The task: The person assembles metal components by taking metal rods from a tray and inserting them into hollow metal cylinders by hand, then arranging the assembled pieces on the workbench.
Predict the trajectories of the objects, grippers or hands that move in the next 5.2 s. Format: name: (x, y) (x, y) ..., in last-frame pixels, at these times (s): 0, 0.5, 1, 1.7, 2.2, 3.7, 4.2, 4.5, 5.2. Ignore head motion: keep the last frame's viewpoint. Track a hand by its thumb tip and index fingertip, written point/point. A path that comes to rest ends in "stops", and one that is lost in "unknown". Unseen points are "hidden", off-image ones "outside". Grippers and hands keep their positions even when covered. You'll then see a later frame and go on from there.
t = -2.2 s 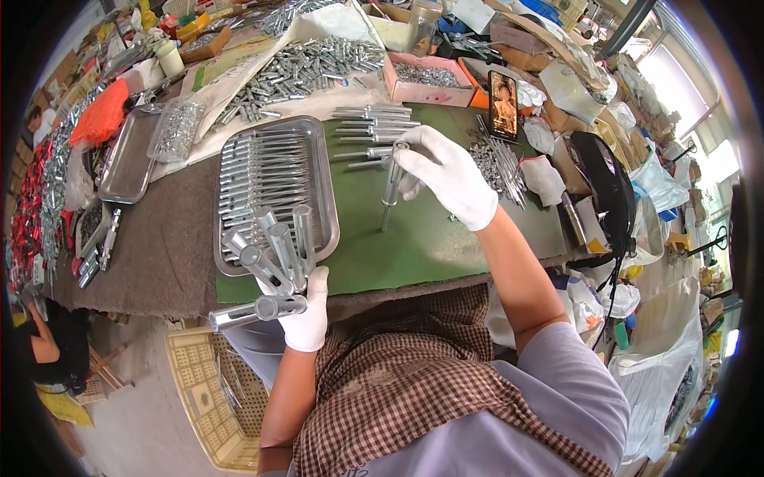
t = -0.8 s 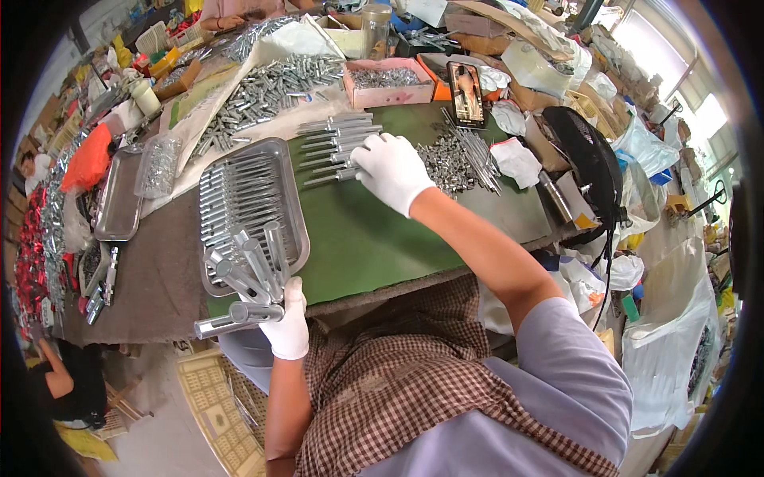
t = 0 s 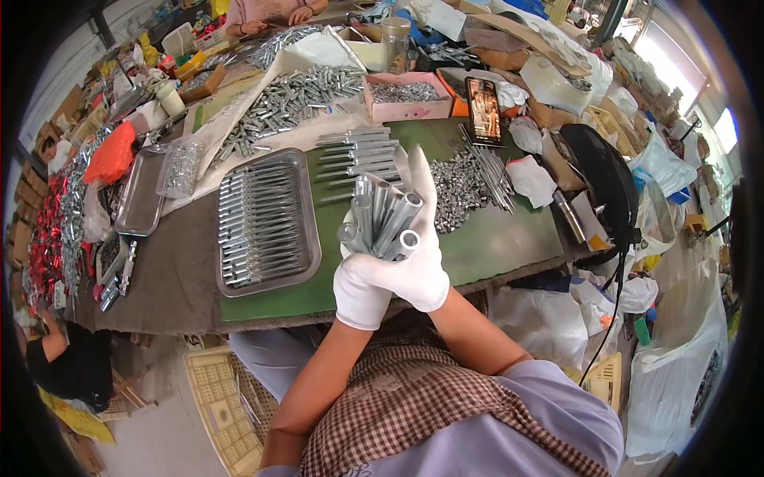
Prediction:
bundle of hollow metal cylinders: (381, 223) (382, 223) (405, 226) (387, 235) (417, 237) (322, 300) (327, 307) (326, 316) (297, 322)
metal rod with thick head: hidden hidden hidden hidden hidden (235, 182) (263, 244) (265, 265) hidden
left hand: (387, 244)/(347, 214) (387, 252)/(333, 212) (413, 262)/(372, 204) (417, 256)/(364, 202) (425, 262)/(397, 209) (313, 308)/(293, 283) (313, 309)/(298, 283) (314, 305)/(308, 284) (276, 303)/(282, 293)
right hand: (351, 269)/(417, 152) (393, 244)/(391, 148) (401, 228)/(392, 187) (364, 249)/(364, 198) (410, 217)/(411, 202) (237, 186)/(231, 164) (270, 258)/(248, 234) (280, 279)/(251, 263) (246, 232)/(247, 220)

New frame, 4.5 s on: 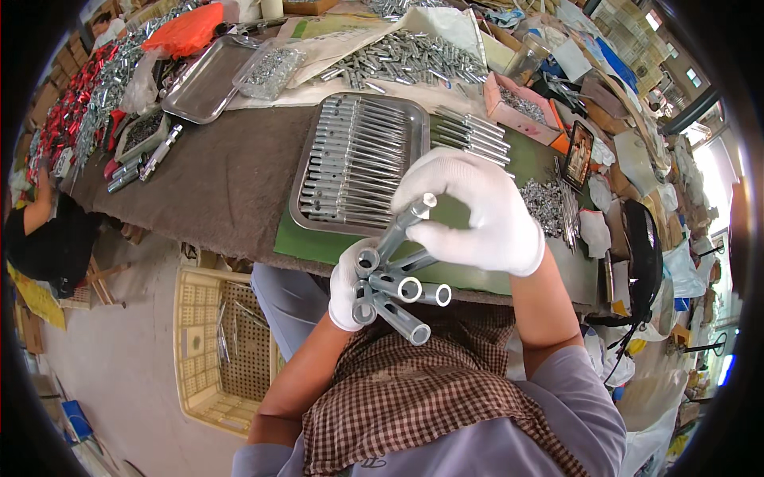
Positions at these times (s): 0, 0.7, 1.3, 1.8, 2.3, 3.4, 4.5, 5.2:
bundle of hollow metal cylinders: (392, 284) (354, 279) (347, 269) (328, 270) (354, 277) (363, 264) (343, 255) (364, 258)
metal rod with thick head: hidden hidden (495, 156) (424, 202) (401, 232) hidden hidden hidden
metal rod with thick head: hidden hidden hidden hidden hidden (508, 148) (409, 262) hidden
left hand: (385, 268)/(383, 244) (340, 252)/(346, 243) (352, 250)/(350, 244) (366, 267)/(338, 235) (372, 256)/(353, 244) (372, 255)/(357, 233) (383, 261)/(352, 235) (373, 257)/(356, 235)
right hand: (419, 234)/(402, 203) (334, 164)/(340, 152) (516, 149)/(508, 105) (426, 222)/(424, 178) (432, 244)/(406, 201) (514, 158)/(520, 61) (416, 277)/(398, 238) (344, 153)/(351, 140)

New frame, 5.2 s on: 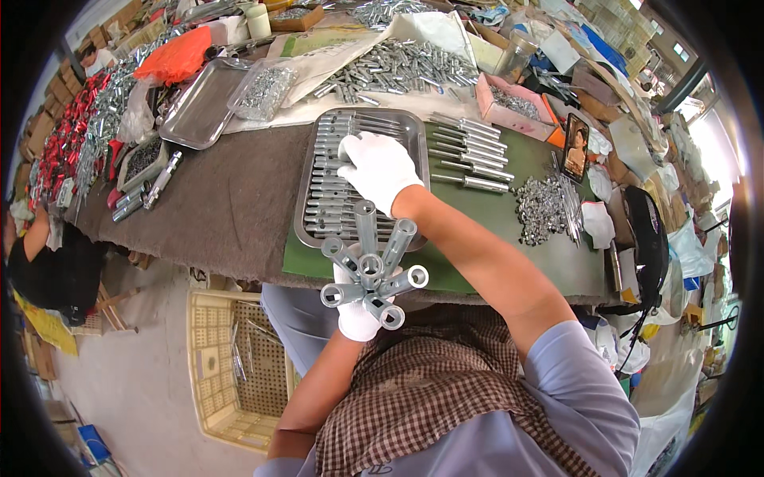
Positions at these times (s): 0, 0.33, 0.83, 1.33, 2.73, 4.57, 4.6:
bundle of hollow metal cylinders: (371, 271) (383, 266) (387, 280) (400, 297) (344, 282) (341, 275) (343, 274)
metal rod with thick head: hidden (357, 118) (355, 213) (373, 258) hidden hidden hidden
left hand: (380, 269)/(362, 249) (359, 266)/(361, 248) (342, 258)/(370, 240) (373, 265)/(380, 251) (358, 267)/(356, 251) (338, 266)/(343, 256) (335, 265)/(342, 256)
right hand: (344, 170)/(350, 156) (364, 140)/(362, 115) (368, 232)/(364, 202) (387, 259)/(360, 227) (402, 246)/(391, 209) (338, 148)/(336, 144) (339, 148)/(337, 144)

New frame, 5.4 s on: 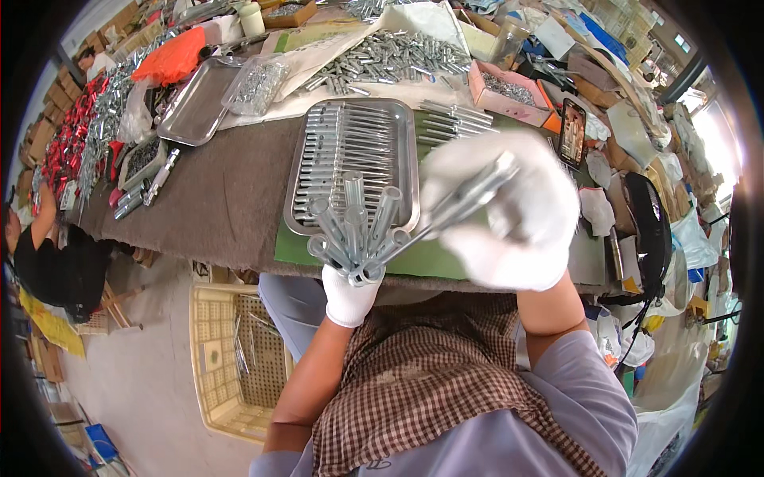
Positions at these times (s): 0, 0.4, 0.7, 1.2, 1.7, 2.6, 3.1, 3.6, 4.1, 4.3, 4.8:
bundle of hollow metal cylinders: (355, 238) (345, 236) (346, 244) (370, 240) (384, 236) (382, 249) (383, 245) (342, 274) (342, 233) (358, 230) (349, 224)
metal rod with thick head: (460, 205) (374, 255) (383, 275) (390, 278) (410, 269) (415, 272) (415, 272) (349, 280) (368, 279) (382, 263) (498, 212)
metal rod with thick head: hidden hidden hidden hidden (365, 80) (345, 211) (348, 210) (318, 219) hidden hidden hidden
hollow metal cylinder: (388, 250) (366, 263) (369, 278) (374, 279) (389, 273) (391, 275) (393, 275) (372, 276) (352, 277) (371, 268) (501, 210)
left hand: (379, 260)/(369, 235) (382, 254)/(368, 227) (385, 257)/(369, 229) (380, 254)/(361, 229) (395, 257)/(367, 229) (394, 257)/(369, 224) (380, 252)/(371, 230) (366, 255)/(350, 243) (376, 256)/(355, 239) (385, 256)/(355, 230) (380, 249)/(335, 220)
right hand: (454, 218)/(441, 145) (387, 259)/(363, 241) (396, 269)/(366, 245) (336, 140)/(340, 126) (361, 97)/(355, 55) (363, 232)/(327, 194) (361, 234)/(332, 201) (340, 235)/(332, 206) (365, 251)/(344, 201) (416, 256)/(398, 220) (509, 213)/(512, 174)

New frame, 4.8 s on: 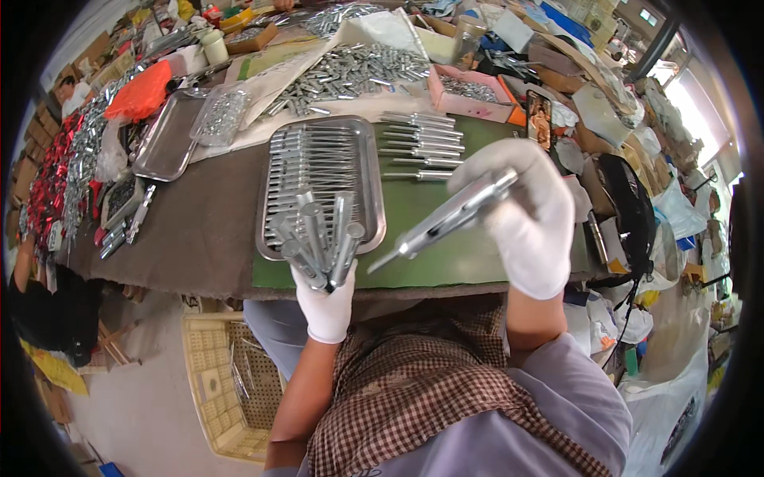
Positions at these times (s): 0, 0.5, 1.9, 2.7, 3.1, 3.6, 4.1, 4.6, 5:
bundle of hollow metal cylinders: (319, 244) (307, 246) (361, 243) (389, 217) (393, 217) (446, 223) (443, 208) stops
metal rod with thick head: (444, 219) (454, 204) hidden hidden hidden hidden hidden hidden hidden
hollow metal cylinder: (448, 217) (458, 199) (385, 270) (406, 238) (411, 241) hidden hidden hidden hidden
left hand: (351, 265)/(305, 241) (338, 264)/(305, 246) (388, 275)/(362, 245) (419, 255)/(389, 223) (417, 255)/(387, 220) (416, 246)/(423, 204) (424, 217)/(434, 181) (436, 156)/(444, 141) (406, 198)/(404, 183)
right hand: (456, 219)/(455, 179) (463, 181)/(472, 172) (467, 155)/(467, 147) (470, 172)/(474, 170) (471, 170)/(467, 154) (474, 195)/(465, 189) (473, 191)/(469, 174) (481, 189)/(474, 173) (482, 190)/(474, 175)

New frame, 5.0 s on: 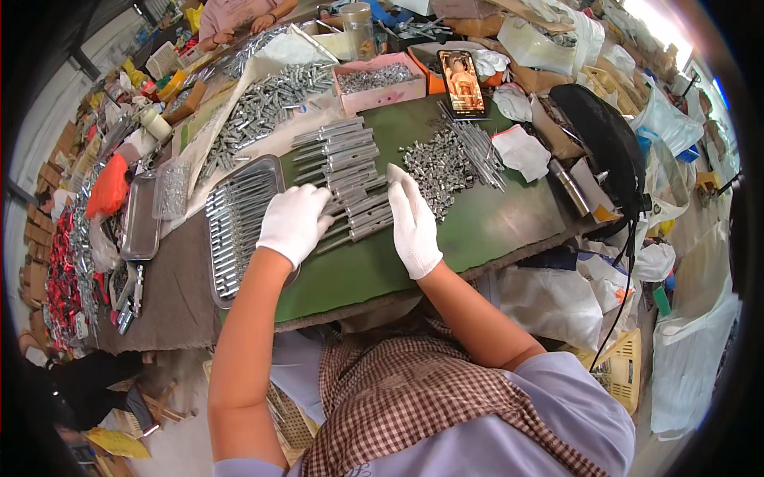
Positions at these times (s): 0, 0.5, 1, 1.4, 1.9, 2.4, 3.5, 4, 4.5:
left hand: (331, 217)/(326, 203) (333, 215)/(326, 201) (359, 232)/(356, 215) (384, 328)/(384, 315) (318, 347)/(316, 339) (311, 354)/(304, 352) (419, 341)/(432, 325) (388, 323)/(386, 306) (356, 358)/(349, 340)
right hand: (397, 186)/(392, 169) (395, 184)/(392, 168) (378, 184)/(383, 164) (406, 286)/(410, 262) (624, 363)/(625, 362) (592, 348)/(594, 349) (589, 340)/(593, 338) (586, 346)/(589, 344) (584, 359)/(594, 355)

